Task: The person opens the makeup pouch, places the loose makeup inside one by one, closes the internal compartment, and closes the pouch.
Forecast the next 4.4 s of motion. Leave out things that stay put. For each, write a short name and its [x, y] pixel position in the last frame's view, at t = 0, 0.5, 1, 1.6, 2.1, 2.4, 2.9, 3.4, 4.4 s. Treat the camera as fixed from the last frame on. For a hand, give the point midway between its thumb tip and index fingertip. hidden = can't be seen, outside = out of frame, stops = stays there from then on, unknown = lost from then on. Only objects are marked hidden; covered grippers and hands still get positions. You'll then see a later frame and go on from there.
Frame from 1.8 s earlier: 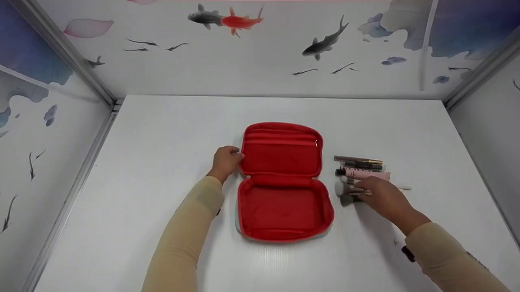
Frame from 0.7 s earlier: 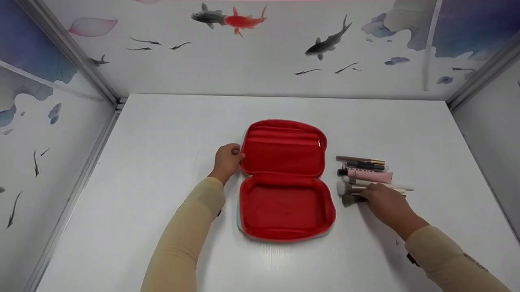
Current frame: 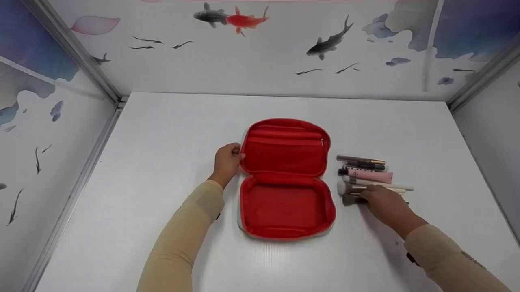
dark green makeup brush: [370, 200] [370, 196] [358, 173] [323, 149] [306, 139] [296, 137] [291, 135] [289, 135] [292, 140]
right hand: [364, 202] [362, 199] [353, 175] [320, 151] [301, 143] [291, 139] [284, 137] [282, 137] [290, 143]

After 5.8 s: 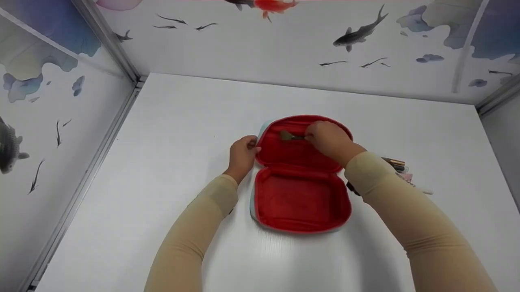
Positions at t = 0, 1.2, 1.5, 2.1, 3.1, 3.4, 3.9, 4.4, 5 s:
dark green makeup brush: [310, 139] [305, 150] stops
right hand: [309, 141] [296, 150] [295, 148] [314, 139] [354, 169] [367, 176] [374, 190] [375, 197] [379, 199]

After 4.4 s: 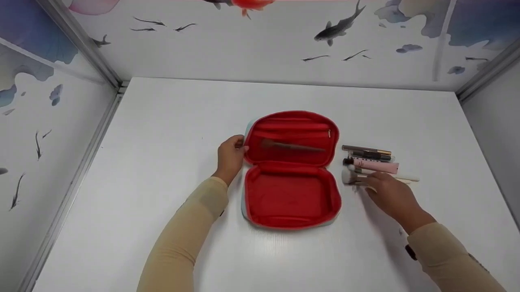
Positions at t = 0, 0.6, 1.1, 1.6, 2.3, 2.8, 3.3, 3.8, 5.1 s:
small slim makeup brush with pale handle: [374, 184] [374, 184] [375, 189] [375, 191] [374, 179] [368, 169] [351, 159] [330, 140] [299, 126]
right hand: [364, 187] [368, 190] [366, 190] [365, 192] [366, 181] [356, 167] [342, 156] [321, 141] [289, 127]

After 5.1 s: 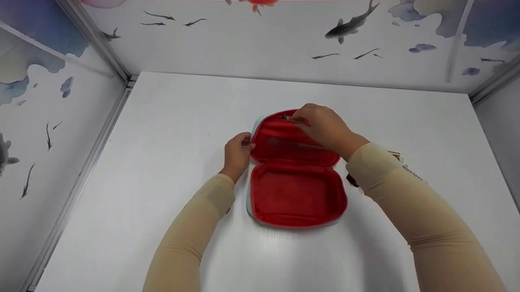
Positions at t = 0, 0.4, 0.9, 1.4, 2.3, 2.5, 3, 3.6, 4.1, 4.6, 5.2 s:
small slim makeup brush with pale handle: [307, 124] [302, 128] [302, 131] [303, 135] [304, 145] stops
right hand: [296, 125] [296, 131] [299, 133] [305, 138] [305, 137] [307, 134] [321, 135] [339, 147] [353, 159] [366, 174] [375, 182]

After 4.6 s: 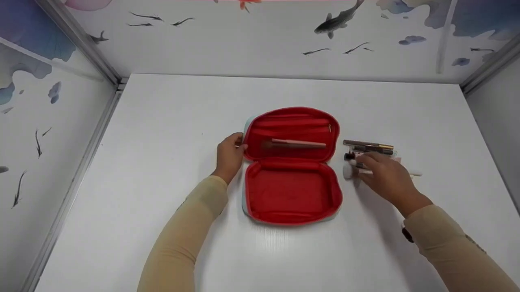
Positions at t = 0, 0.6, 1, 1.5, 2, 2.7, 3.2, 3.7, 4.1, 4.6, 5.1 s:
large fluffy white powder brush: [372, 174] [372, 174] [372, 173] [372, 175] [372, 176] [371, 173] [362, 153] [336, 141] [318, 127] [301, 121] [295, 122]
right hand: [360, 169] [370, 176] [369, 174] [367, 175] [367, 177] [370, 174] [359, 156] [332, 140] [313, 128] [295, 123] [289, 124]

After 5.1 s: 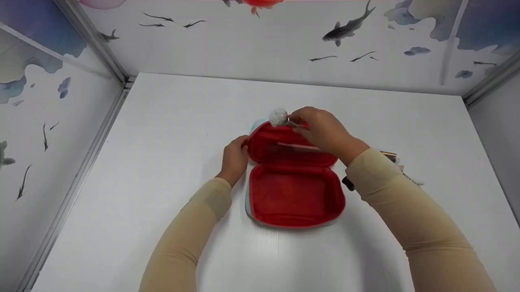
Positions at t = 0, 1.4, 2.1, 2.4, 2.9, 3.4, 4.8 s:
large fluffy white powder brush: [302, 126] [300, 136] [298, 139] [297, 140] [294, 148] stops
right hand: [296, 128] [301, 140] [291, 143] [290, 144] [289, 152] [287, 146] [350, 152]

